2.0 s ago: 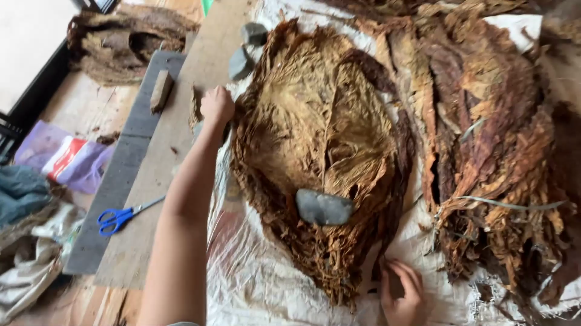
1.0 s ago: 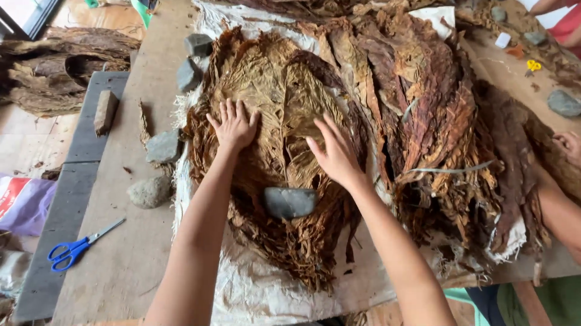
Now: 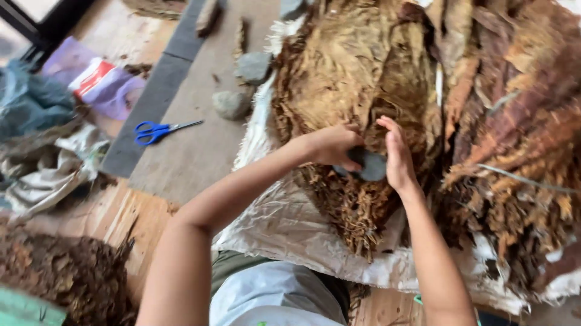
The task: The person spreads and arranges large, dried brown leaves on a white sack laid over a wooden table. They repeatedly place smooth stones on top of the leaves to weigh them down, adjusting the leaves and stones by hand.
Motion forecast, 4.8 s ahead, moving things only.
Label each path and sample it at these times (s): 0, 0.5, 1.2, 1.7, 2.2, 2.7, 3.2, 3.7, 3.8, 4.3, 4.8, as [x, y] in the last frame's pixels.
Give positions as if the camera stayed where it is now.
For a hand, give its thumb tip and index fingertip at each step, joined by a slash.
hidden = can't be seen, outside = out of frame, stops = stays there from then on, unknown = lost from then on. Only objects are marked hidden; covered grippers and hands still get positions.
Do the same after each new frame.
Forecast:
large oblong dark grey stone: [365, 165] [346, 157] [225, 154] stops
large olive-tan dried leaf: [458, 68] [458, 68] [458, 68] [458, 68] [458, 68] [488, 83] [505, 50] [429, 111] [429, 90] [465, 19] [396, 70]
left hand: [358, 173]/[363, 152] [342, 177]/[326, 157] [363, 85]/[353, 70] [363, 90]/[358, 70] [359, 90]/[356, 68] [360, 93]/[356, 71] [356, 93]/[353, 71] [398, 95]/[386, 96] [399, 90]/[392, 83] [409, 12]/outside [380, 98]/[360, 48]
right hand: [389, 130]/[378, 119] [363, 145]/[371, 123] [374, 89]/[385, 86] [391, 95]/[389, 96] [517, 138]/[544, 116] [444, 149]/[470, 141] [481, 86]/[479, 76] [413, 126]/[408, 107] [437, 90]/[416, 82] [474, 45]/[470, 42] [400, 65]/[376, 68]

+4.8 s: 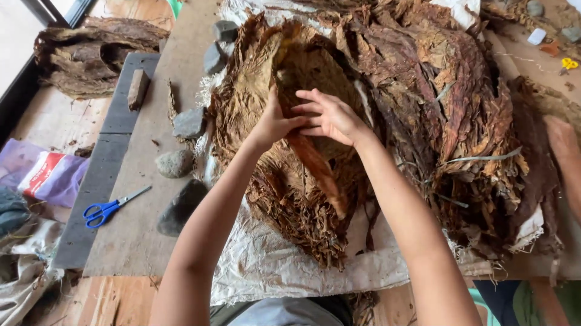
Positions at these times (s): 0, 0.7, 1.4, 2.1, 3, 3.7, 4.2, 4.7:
large olive-tan dried leaf: [300, 95] [281, 114] [251, 117] [244, 132] [314, 85] [304, 110] [315, 110] [318, 119]
left hand: [306, 118]/[276, 82] [262, 152]/[259, 126] [266, 158]/[249, 137] [244, 184]/[239, 154] [264, 110]/[264, 84] [309, 159]/[294, 141] [317, 165]/[285, 128] [331, 158]/[330, 148]
right hand: [310, 88]/[295, 94] [332, 103]/[329, 102] [258, 117]/[266, 105] [260, 105]/[260, 105] [377, 69]/[379, 66] [334, 128]/[347, 112] [347, 145]/[345, 134] [329, 155]/[334, 130]

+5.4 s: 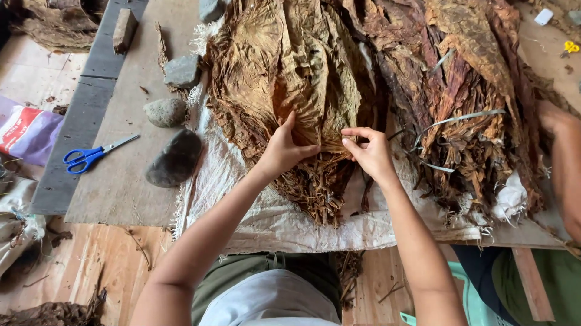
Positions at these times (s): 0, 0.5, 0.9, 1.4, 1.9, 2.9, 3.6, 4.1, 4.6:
large oblong dark grey stone: [173, 158] [173, 158] [173, 158] [184, 166] [244, 122] [295, 147] stops
large olive-tan dried leaf: [316, 86] [312, 92] [313, 86] [305, 81] [301, 70] [304, 72] [303, 75] [294, 75] [285, 74]
left hand: [328, 155]/[297, 116] [321, 159]/[291, 124] [325, 169]/[310, 140] [318, 155]/[305, 128] [316, 152]/[308, 150] [279, 168]/[277, 150] [276, 50]/[263, 59] [240, 38]/[245, 49] [248, 59]/[242, 64]
right hand: [343, 141]/[342, 130] [343, 148]/[340, 137] [224, 157]/[201, 131] [206, 171]/[189, 151] [259, 145]/[247, 110] [291, 153]/[301, 142] [314, 46]/[321, 26] [316, 48]/[334, 40] [321, 61]/[338, 38]

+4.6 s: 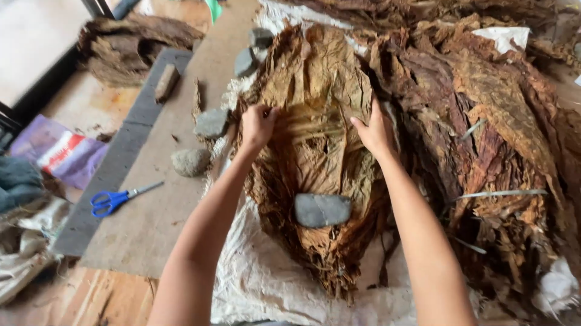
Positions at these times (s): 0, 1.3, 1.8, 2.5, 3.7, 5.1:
flat angular blue-grey stone: [212, 123] [219, 124] [280, 176] hidden [261, 119] [261, 119]
large olive-tan dried leaf: [316, 127] [323, 131] [326, 127] [327, 124] [322, 130] [325, 129]
left hand: [281, 111]/[275, 114] [236, 149]/[219, 121] [278, 208]/[290, 172] [302, 150]/[290, 130] [328, 135]/[313, 112] [369, 171]/[350, 136]
right hand: [353, 118]/[372, 97] [272, 153]/[268, 132] [263, 154]/[264, 133] [245, 127]/[263, 125] [308, 97]/[270, 84] [377, 141]/[382, 149]

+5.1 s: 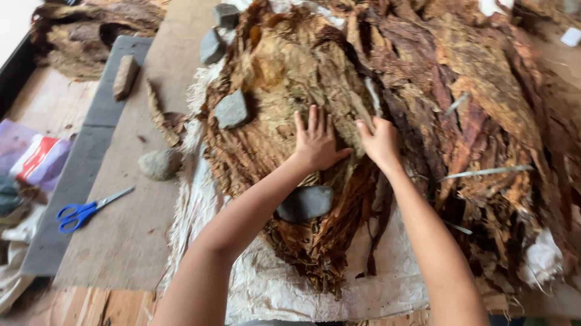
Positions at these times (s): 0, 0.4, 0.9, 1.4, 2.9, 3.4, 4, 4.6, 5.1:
round speckled stone: [160, 164] [160, 164] [191, 140] [368, 160] [357, 161] stops
small dark grey stone: [226, 15] [226, 15] [226, 15] [226, 15] [225, 8] outside outside [288, 33] [283, 27]
wedge-shaped blue-grey stone: [212, 46] [212, 46] [212, 46] [212, 46] [212, 46] [212, 46] [212, 46] [212, 46] [253, 47]
large olive-tan dried leaf: [304, 113] [298, 114] [306, 116] [306, 111] [297, 104] [287, 93] [284, 75] [300, 121] [301, 118]
left hand: [351, 154]/[330, 118] [227, 139]/[219, 112] [207, 162]/[184, 121] [362, 179]/[373, 143] [234, 16]/[222, 15] outside [264, 8]/outside [289, 56]/[284, 28] [236, 39]/[201, 31]
right hand: [359, 121]/[364, 129] [362, 138]/[363, 136] [372, 139]/[375, 135] [381, 138]/[380, 136] [297, 29]/[320, 12] [294, 3]/outside [310, 53]/[318, 58] [331, 67]/[335, 76] [351, 84]/[352, 98]

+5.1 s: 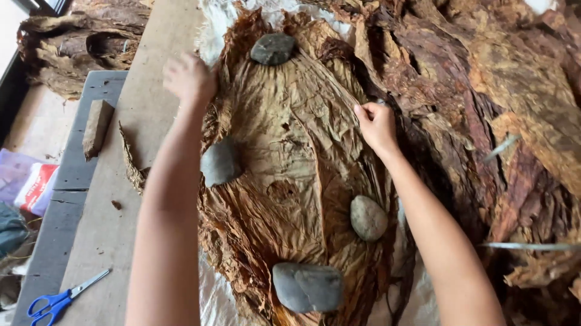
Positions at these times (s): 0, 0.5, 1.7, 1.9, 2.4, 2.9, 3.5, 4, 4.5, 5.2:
wedge-shaped blue-grey stone: [239, 80] [289, 78] [347, 121] [347, 121] [347, 121] [347, 121] [347, 121] [347, 121] [347, 121] hidden
large tan and reddish-brown dried leaf: [536, 95] [536, 95] [536, 95] [536, 95] [536, 95] [536, 95] [533, 96] [501, 79] [449, 50] [350, 111]
left hand: [222, 62]/[181, 56] [294, 95]/[293, 66] [302, 125]/[283, 107] [300, 126]/[282, 108] [296, 141]/[279, 118] [291, 162]/[279, 136] [277, 200]/[269, 168] [278, 194]/[269, 162] [571, 275]/[491, 113] [312, 158]/[267, 187]
right hand: [355, 105]/[358, 121] [354, 103]/[356, 107] [343, 127]/[372, 120] [298, 150]/[297, 125] [280, 163]/[298, 137] [276, 174]/[297, 143] [501, 157]/[537, 90] unknown

